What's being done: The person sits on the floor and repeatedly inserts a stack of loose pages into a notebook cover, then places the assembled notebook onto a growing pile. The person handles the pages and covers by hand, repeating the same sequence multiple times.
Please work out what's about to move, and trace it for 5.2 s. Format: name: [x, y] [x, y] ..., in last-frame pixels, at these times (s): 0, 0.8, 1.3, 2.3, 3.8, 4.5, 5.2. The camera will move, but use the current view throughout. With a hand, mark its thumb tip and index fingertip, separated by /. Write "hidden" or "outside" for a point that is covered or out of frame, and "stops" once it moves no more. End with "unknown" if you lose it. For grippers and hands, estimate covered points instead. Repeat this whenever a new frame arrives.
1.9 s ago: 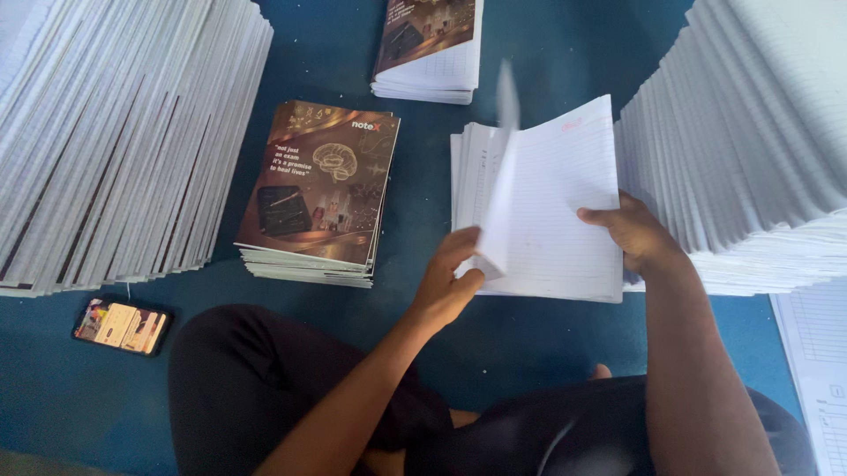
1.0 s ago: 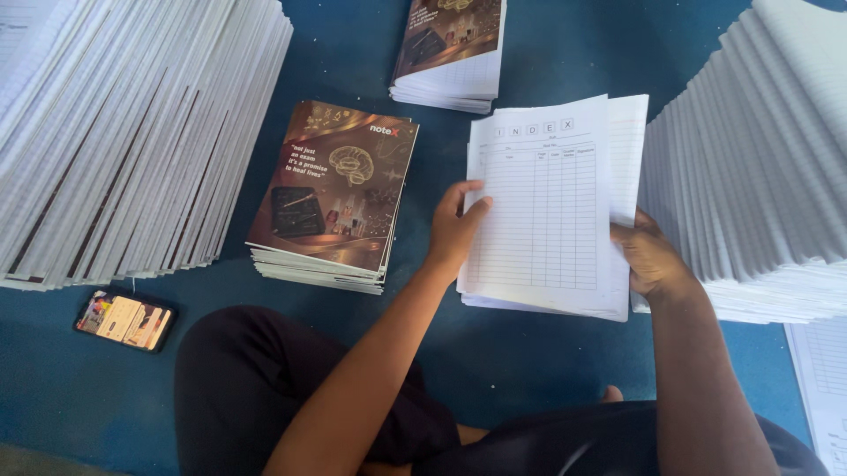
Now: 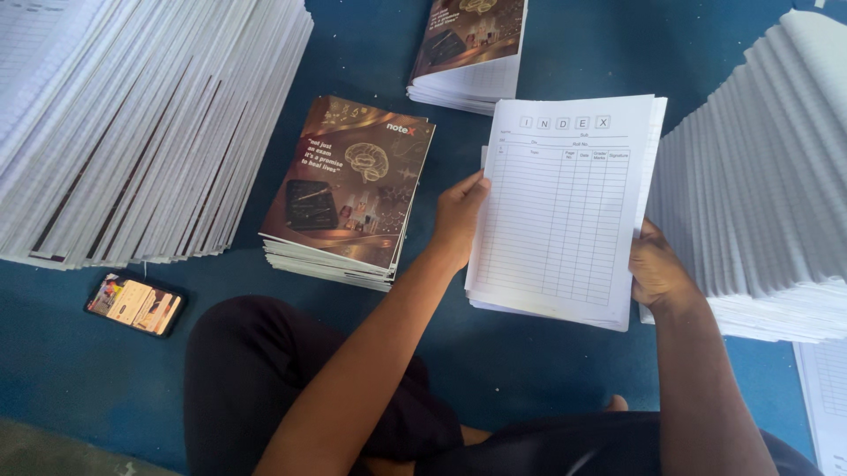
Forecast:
bundle of ruled pages with index sheet: [565, 212] [565, 211] [561, 213] [586, 203] [555, 216] [562, 217] [567, 215]
brown noteX notebook cover: [347, 180] [347, 180] [347, 180] [347, 180] [355, 183] [380, 179] [390, 183]
left hand: [487, 181]/[498, 170] [494, 187]/[504, 188] [500, 195]/[506, 199] [515, 187]/[533, 176] [418, 266]/[386, 210] [418, 227]/[410, 229] [406, 199]/[409, 222]
right hand: [599, 229]/[596, 214] [596, 228]/[595, 215] [590, 225]/[588, 218] [663, 201]/[602, 197] [581, 221]/[592, 204] [588, 221]/[597, 205] [591, 221]/[603, 207]

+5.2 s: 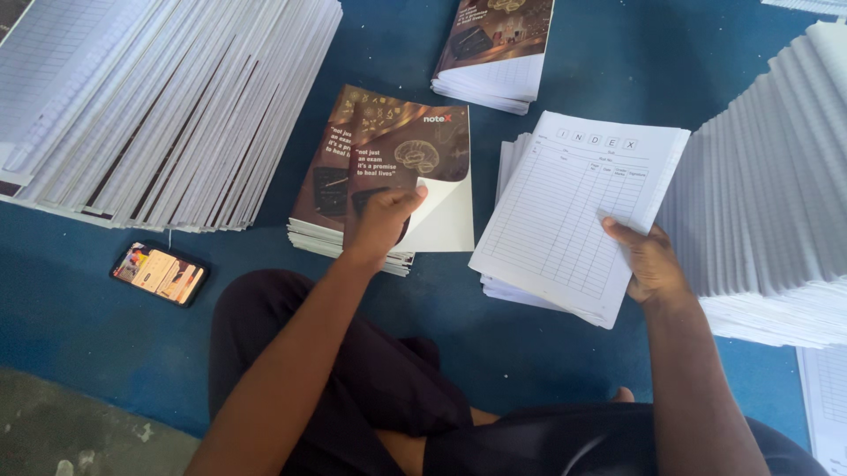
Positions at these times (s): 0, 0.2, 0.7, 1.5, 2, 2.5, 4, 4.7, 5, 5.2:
bundle of ruled pages with index sheet: [578, 216] [579, 213] [547, 219] [557, 212] [588, 198] [576, 305] [507, 318] [509, 316] [508, 312] [505, 308]
brown noteX notebook cover: [410, 172] [413, 172] [432, 177] [470, 185] [499, 200] [517, 215] [529, 211] [532, 208] [526, 207] [523, 201]
left hand: [422, 190]/[423, 213] [428, 193]/[424, 218] [468, 216]/[463, 235] [428, 194]/[408, 167] [444, 203]/[441, 169] [452, 204]/[452, 173] [463, 214]/[464, 175] [471, 208]/[479, 195] [470, 207]/[475, 192] [469, 202]/[474, 186]
right hand: [602, 223]/[614, 210] [603, 220]/[612, 207] [562, 224]/[571, 212] [555, 223]/[561, 209] [560, 226]/[555, 214] [559, 240]/[558, 220] [573, 233]/[570, 221] [582, 229]/[578, 219] [579, 229]/[587, 216] [574, 220]/[574, 196]

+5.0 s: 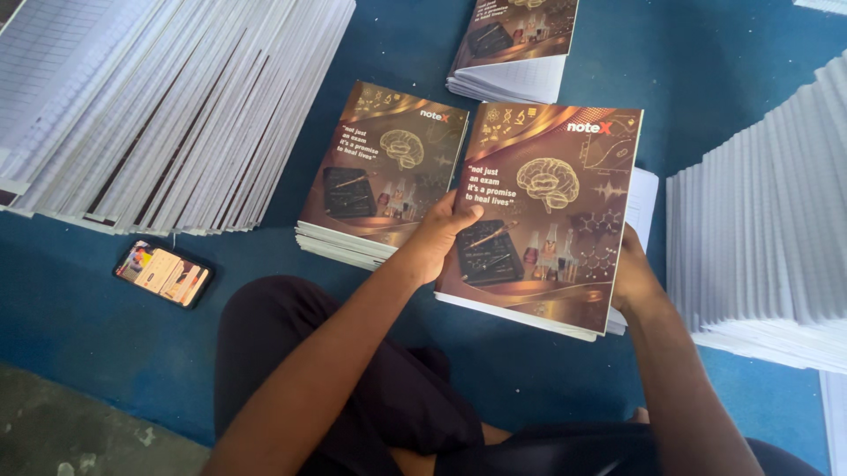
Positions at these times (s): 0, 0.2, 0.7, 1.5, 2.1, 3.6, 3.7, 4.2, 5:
bundle of ruled pages with index sheet: [516, 317] [514, 314] [507, 307] [509, 282] [505, 269] hidden hidden hidden hidden
brown noteX notebook cover: [540, 212] [538, 206] [533, 201] [532, 174] [526, 153] [537, 37] [537, 40] [532, 44] [534, 47]
left hand: [481, 210]/[486, 194] [481, 204]/[486, 188] [478, 199]/[483, 181] [478, 206]/[479, 175] [475, 190]/[472, 158] [440, 195]/[453, 203] [440, 197]/[453, 204] [440, 197]/[452, 203] [485, 67]/[472, 76]
right hand: [590, 234]/[599, 221] [587, 226]/[588, 201] [573, 240]/[572, 221] [563, 246]/[563, 227] [564, 246]/[555, 229] [574, 84]/[569, 84] [573, 88]/[571, 89] [563, 96]/[564, 97] [558, 107]/[569, 93]

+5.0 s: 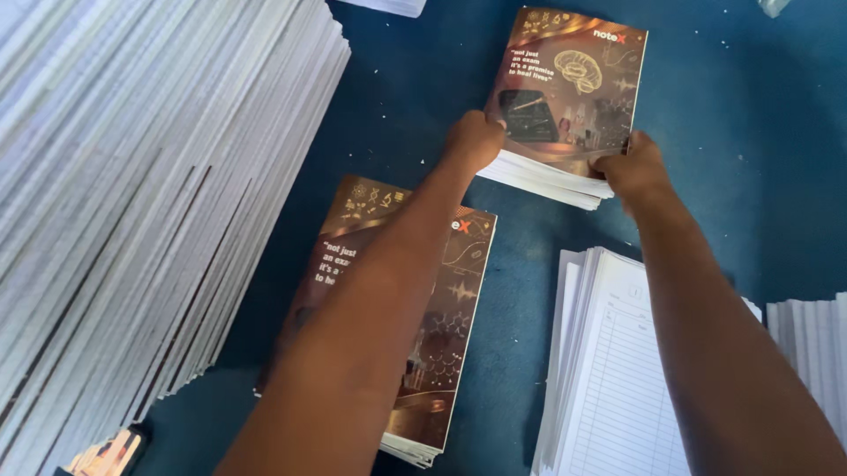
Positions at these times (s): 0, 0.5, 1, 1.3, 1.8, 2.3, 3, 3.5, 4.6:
brown noteX notebook cover: [566, 90] [558, 85] [558, 83] [564, 71] [564, 78] stops
folded white index sheet: [635, 377] [635, 377] [635, 377] [635, 377] [635, 377] [635, 377] [644, 359] [645, 351] [604, 324]
left hand: [506, 110]/[489, 117] [487, 120]/[487, 125] [488, 116]/[475, 113] [493, 129]/[484, 104] [478, 226]/[478, 188] [548, 366]/[554, 326] [538, 371]/[544, 363] [532, 350]/[532, 349] [525, 343]/[516, 338]
right hand: [592, 157]/[605, 139] [578, 156]/[590, 140] [576, 148]/[587, 138] [616, 134]/[630, 135] [642, 205]/[644, 188] [641, 332]/[660, 305] [656, 360]/[691, 348] [701, 336]/[736, 340] [685, 365]/[680, 334]

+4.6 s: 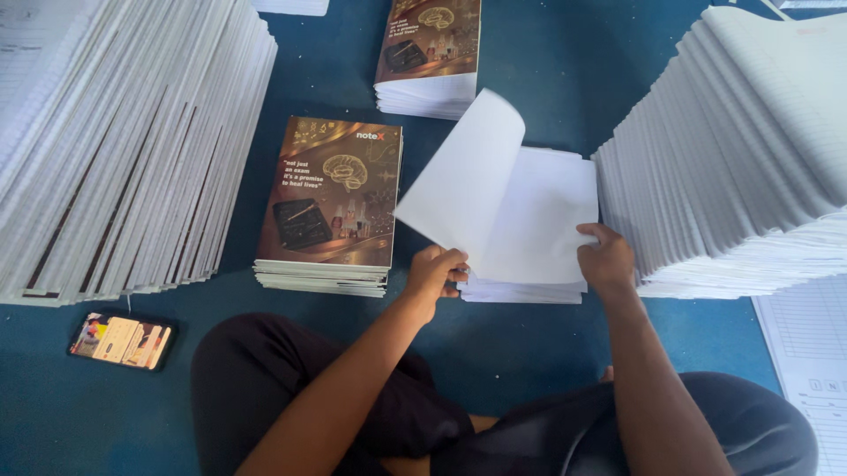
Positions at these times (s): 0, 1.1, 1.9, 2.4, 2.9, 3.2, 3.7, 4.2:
folded white index sheet: [510, 212] [498, 210] [522, 227] stops
bundle of white ruled pages: [797, 86] [797, 86] [797, 86] [797, 86] [807, 95] [787, 124] [727, 137] [677, 136]
left hand: [464, 254]/[460, 257] [403, 246]/[400, 244] [424, 237]/[415, 229] [439, 240]/[440, 231] [547, 202]/[548, 207] [669, 121]/[688, 170] [667, 159]/[669, 157] [581, 149]/[593, 147]
right hand: [588, 248]/[581, 227] [593, 249]/[596, 226] [629, 191]/[635, 165] [770, 185]/[832, 148] [746, 182]/[790, 156] [674, 194]/[707, 184] [775, 175]/[801, 172] [795, 181]/[760, 216]

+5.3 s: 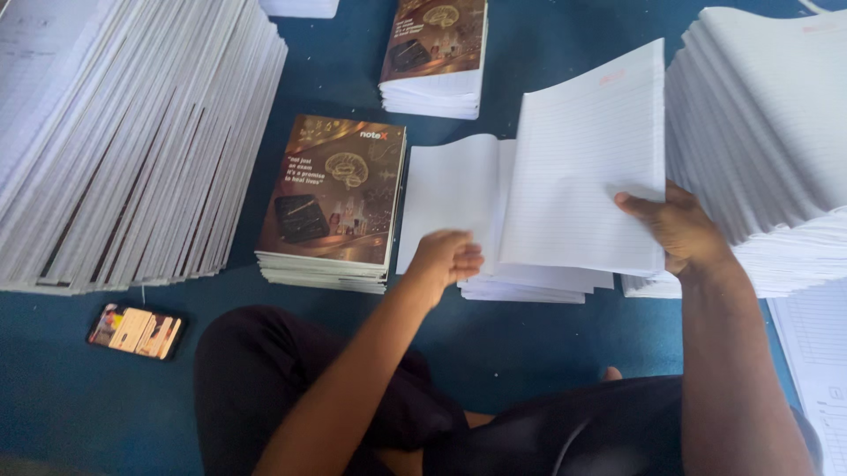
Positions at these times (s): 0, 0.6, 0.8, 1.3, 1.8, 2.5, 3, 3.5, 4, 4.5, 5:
folded white index sheet: [476, 201] [476, 201] [478, 207] [473, 202] [472, 200] [527, 211] [523, 210] [528, 212] [520, 208] [523, 206] [527, 205]
bundle of white ruled pages: [589, 169] [567, 184] [564, 187] [558, 193] [558, 195] [599, 178] [595, 165] [598, 154] stops
left hand: [470, 235]/[471, 242] [434, 259]/[443, 276] [439, 268]/[454, 290] [444, 255]/[443, 263] [465, 254]/[468, 249] [468, 239]/[458, 219] [459, 213]/[473, 212] [461, 207]/[480, 210] [450, 203]/[468, 199] stops
right hand: [614, 198]/[628, 184] [595, 211]/[609, 197] [593, 212]/[606, 202] [586, 215]/[602, 207] [581, 214]/[597, 207] [575, 225]/[579, 219] [576, 221]/[571, 220] [571, 228]/[572, 222] stops

